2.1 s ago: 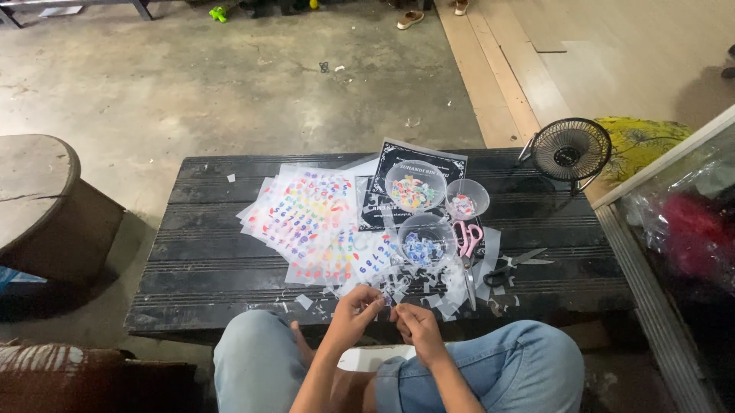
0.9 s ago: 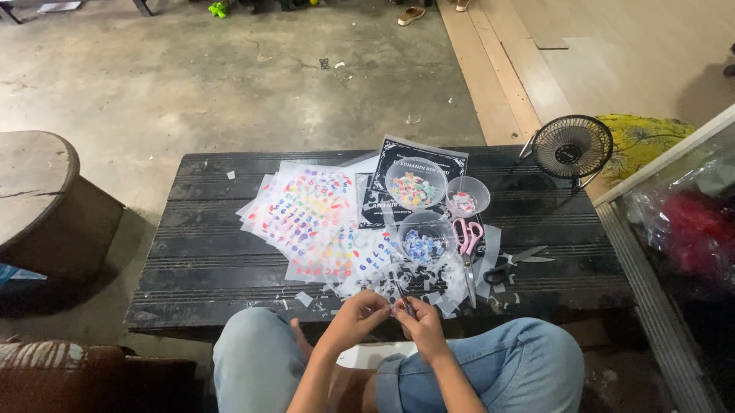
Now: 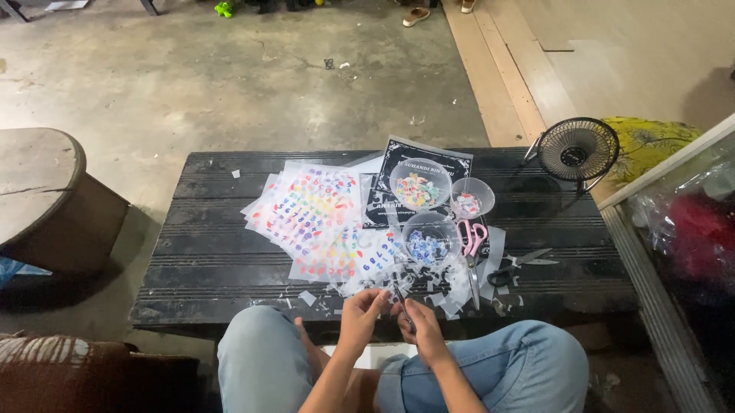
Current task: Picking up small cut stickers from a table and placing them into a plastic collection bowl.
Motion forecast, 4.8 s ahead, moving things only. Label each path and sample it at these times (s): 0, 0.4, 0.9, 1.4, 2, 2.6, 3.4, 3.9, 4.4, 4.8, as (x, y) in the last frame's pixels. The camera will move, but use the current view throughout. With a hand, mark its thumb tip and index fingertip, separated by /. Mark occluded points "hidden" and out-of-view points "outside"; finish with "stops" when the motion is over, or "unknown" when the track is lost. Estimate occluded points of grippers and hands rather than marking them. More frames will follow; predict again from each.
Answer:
left hand: (388, 292)/(394, 301) (391, 295)/(394, 306) (392, 295)/(394, 306) (391, 295)/(394, 304) (389, 295)/(392, 302) (390, 294)/(391, 307) (389, 296)/(386, 311) (388, 299)/(379, 316) stops

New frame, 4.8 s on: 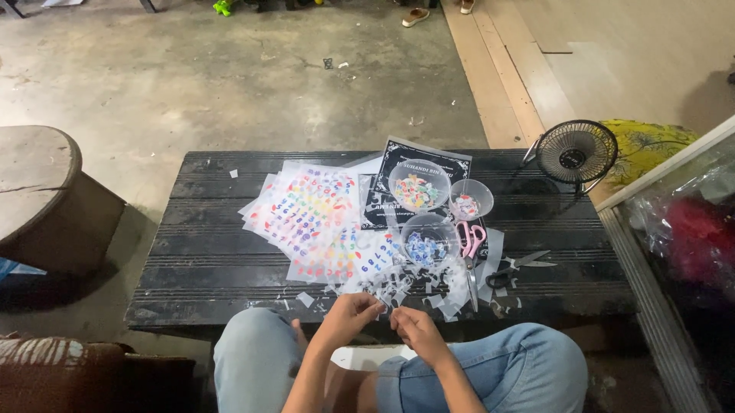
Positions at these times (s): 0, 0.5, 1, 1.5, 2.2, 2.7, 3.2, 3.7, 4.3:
small dark thread snips: (392, 309) (393, 313) (392, 313) (392, 312) (411, 306) (413, 303) (424, 276) (391, 299) (392, 301)
small cut sticker piece: (385, 307) (383, 312) (382, 314) (387, 313) (395, 315) (396, 308) (369, 290) (383, 296) (386, 298)
left hand: (383, 304)/(373, 318) (380, 310)/(370, 323) (381, 313)/(369, 326) (386, 311)/(374, 328) (395, 312)/(384, 325) (393, 305)/(393, 317) (367, 288)/(367, 304) (381, 294)/(383, 305) (385, 297)/(387, 309)
right hand: (395, 310)/(396, 330) (394, 314)/(395, 335) (393, 315)/(396, 336) (395, 312)/(394, 332) (399, 310)/(399, 320) (401, 305)/(398, 312) (414, 274)/(410, 270) (399, 303)/(385, 294) (397, 304)/(396, 320)

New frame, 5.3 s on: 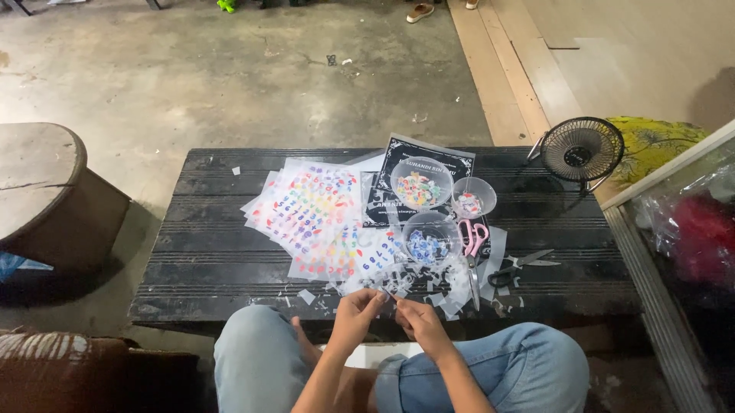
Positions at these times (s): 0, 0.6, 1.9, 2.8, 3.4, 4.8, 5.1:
small dark thread snips: (395, 298) (394, 298) (394, 296) (398, 287) (394, 298) (415, 300) (414, 299)
right hand: (399, 303)/(393, 312) (399, 302)/(382, 297) (398, 303)/(383, 301) (406, 298)/(391, 297) (398, 305)/(388, 296) (402, 302)/(400, 306) (402, 301)/(400, 306)

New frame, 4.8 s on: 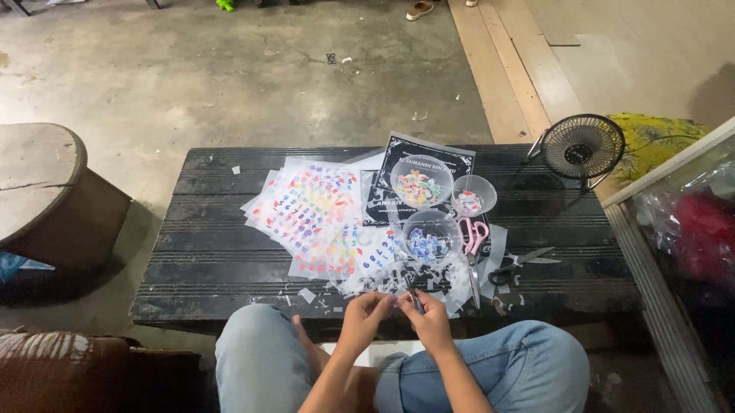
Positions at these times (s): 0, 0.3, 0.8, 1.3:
small cut sticker piece: (395, 299) (397, 299) (407, 290) hidden
left hand: (389, 298)/(395, 305) (388, 298)/(392, 306) (388, 298)/(385, 310) (380, 300)/(380, 310)
right hand: (402, 300)/(400, 305) (402, 300)/(400, 305) (407, 286)/(403, 294) (478, 206)/(477, 211)

